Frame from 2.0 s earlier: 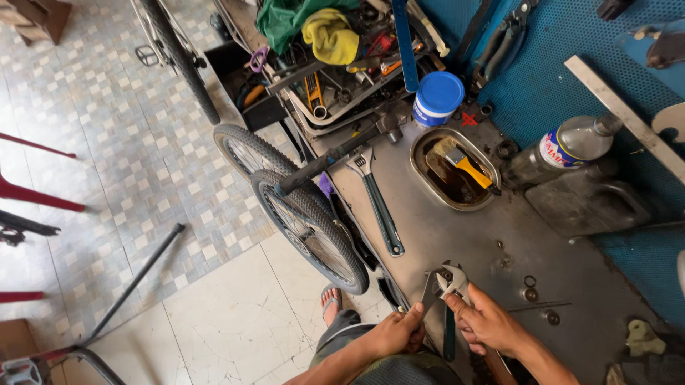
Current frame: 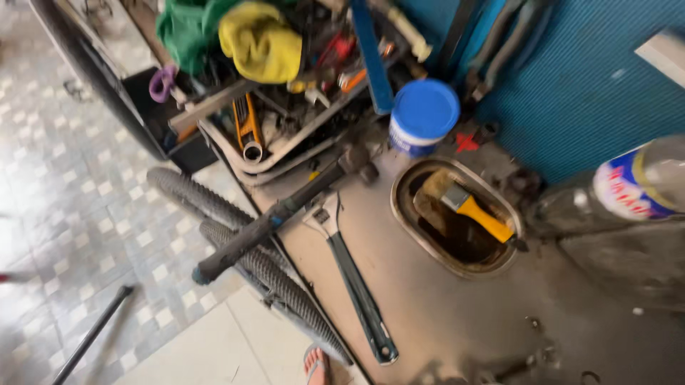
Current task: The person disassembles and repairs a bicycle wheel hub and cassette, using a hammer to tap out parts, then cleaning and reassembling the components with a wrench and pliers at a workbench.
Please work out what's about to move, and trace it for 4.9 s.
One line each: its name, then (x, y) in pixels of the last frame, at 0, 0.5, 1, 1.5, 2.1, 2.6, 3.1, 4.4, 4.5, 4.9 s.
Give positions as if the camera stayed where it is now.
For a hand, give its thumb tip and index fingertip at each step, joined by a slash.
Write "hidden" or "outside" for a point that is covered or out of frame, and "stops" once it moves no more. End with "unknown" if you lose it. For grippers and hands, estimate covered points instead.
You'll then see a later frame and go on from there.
flat cone wrench with dark teal handle: hidden (380, 378) outside hidden hidden hidden hidden hidden hidden hidden
hub axle with cone nut: (524, 364) (524, 364) (524, 364) (409, 371) hidden hidden hidden hidden hidden hidden
left hand: (403, 336)/(394, 358) (391, 331)/(359, 332) (401, 325)/(393, 306) (388, 345)/(379, 303) outside/(322, 377) outside/(305, 380) outside outside outside outside

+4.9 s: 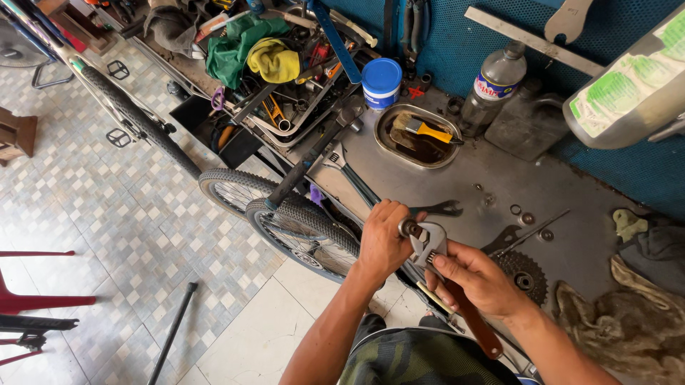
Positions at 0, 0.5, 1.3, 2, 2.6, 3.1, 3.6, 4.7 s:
adjustable wrench with orange-brown handle: (454, 287) (448, 294) (472, 249) (536, 220) stops
flat cone wrench with dark teal handle: (426, 210) (426, 210) (426, 210) (424, 211) (421, 223) (404, 225) (380, 237) (310, 283)
hub axle with cone nut: (409, 229) (414, 242) (379, 223) (399, 223) (389, 209) (376, 197) (367, 198) (350, 212)
left hand: (425, 220)/(406, 226) (434, 229)/(409, 242) (400, 224)/(386, 238) (402, 230)/(418, 222) (394, 225)/(389, 213) (384, 212)/(376, 202) (370, 208)/(365, 196) (362, 215)/(353, 209)
right hand: (441, 258)/(429, 269) (434, 264)/(417, 263) (468, 254)/(458, 246) (443, 217)/(442, 203) (436, 215)/(449, 206) (425, 226)/(430, 217) (427, 229)/(424, 217) (403, 280)/(401, 241)

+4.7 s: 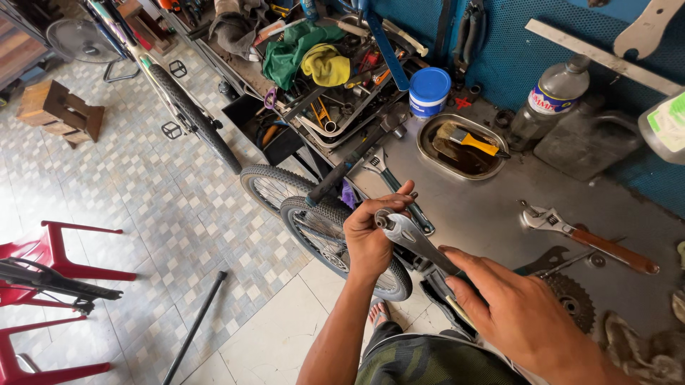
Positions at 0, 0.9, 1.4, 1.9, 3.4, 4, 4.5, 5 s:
flat cone wrench with dark teal handle: (432, 255) (420, 226) (433, 233) (487, 234) hidden hidden hidden hidden
hub axle with cone nut: (392, 213) (395, 196) (400, 197) (362, 202) (118, 161) (97, 43) (100, 23) outside
left hand: (406, 217)/(398, 210) (407, 197)/(401, 191) (414, 200)/(410, 194) (383, 213)/(376, 206) (125, 159)/(125, 158) (103, 45)/(108, 49) (102, 23)/(107, 26) outside
right hand: (447, 285)/(446, 247) (444, 280)/(429, 224) (460, 283)/(441, 223) (494, 254)/(493, 224) unknown

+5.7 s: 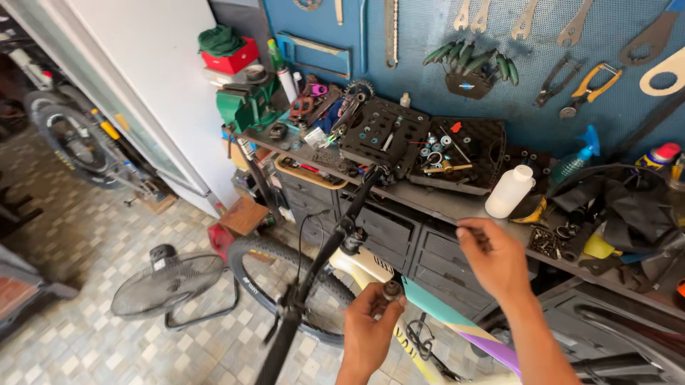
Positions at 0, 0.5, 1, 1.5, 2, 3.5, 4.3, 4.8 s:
hub axle with cone nut: (392, 291) (409, 259) (392, 264) (394, 253) (433, 253) hidden hidden hidden
long flat wrench with blue handle: (578, 19) (578, 19) (508, 29) (521, 42) (528, 189) hidden hidden hidden
left hand: (403, 300)/(398, 295) (417, 263)/(413, 260) (400, 269)/(395, 266) (404, 257)/(399, 255) (440, 259)/(440, 247) unknown
right hand: (461, 233)/(461, 224) (481, 119)/(485, 114) (504, 55)/(519, 43) (524, 42)/(529, 37) (536, 187)/(538, 186) unknown

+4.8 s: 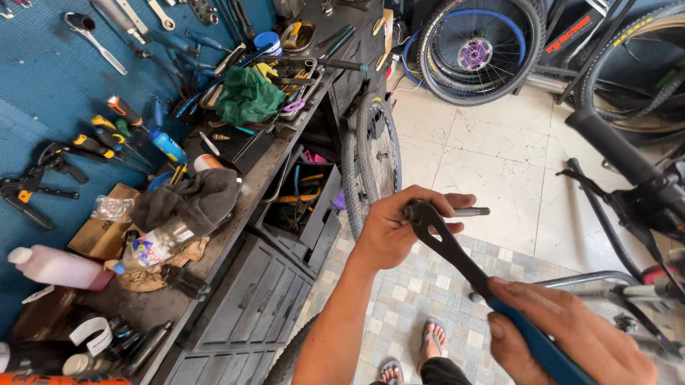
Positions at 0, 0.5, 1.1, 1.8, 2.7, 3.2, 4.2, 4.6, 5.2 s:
hub axle with cone nut: (441, 213) (483, 164) (426, 87) (394, 32) outside outside outside (357, 3) (331, 26)
long flat wrench with blue handle: (495, 296) (522, 243) (457, 138) (447, 39) outside outside outside outside (341, 1)
left hand: (439, 217)/(449, 211) (479, 168)/(485, 160) (426, 91)/(431, 82) (403, 35)/(402, 29) outside outside outside (360, 2)/(356, 3) (335, 23)/(332, 26)
right hand: (491, 320)/(506, 294) (521, 262)/(539, 234) (453, 143)/(464, 126) (446, 27)/(451, 32) outside outside outside outside outside/(338, 2)

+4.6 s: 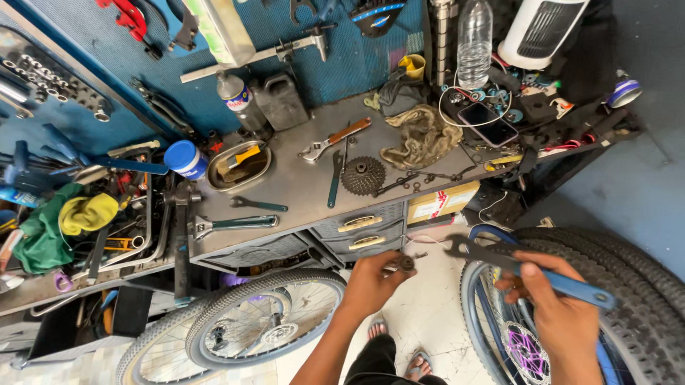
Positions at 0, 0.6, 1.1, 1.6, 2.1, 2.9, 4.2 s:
flat cone wrench with dark teal handle: (258, 204) (258, 204) (258, 204) (258, 204) (258, 204) (258, 204) (284, 196)
hub axle with cone nut: (406, 263) (352, 229) (325, 213) (301, 243) (279, 261) (267, 270) (248, 242)
long flat wrench with blue handle: (530, 272) (458, 166) (436, 162) (427, 152) stops
left hand: (413, 270)/(409, 259) (363, 230)/(360, 228) (334, 210)/(332, 213) (309, 236)/(307, 239) (287, 255)/(284, 257) (274, 262)/(274, 263) (261, 238)/(256, 241)
right hand: (526, 265)/(518, 257) (462, 183)/(455, 163) (429, 147)/(426, 135) (347, 202)/(335, 204) (302, 212)/(293, 204) (337, 200)/(327, 196) (308, 197)/(292, 190)

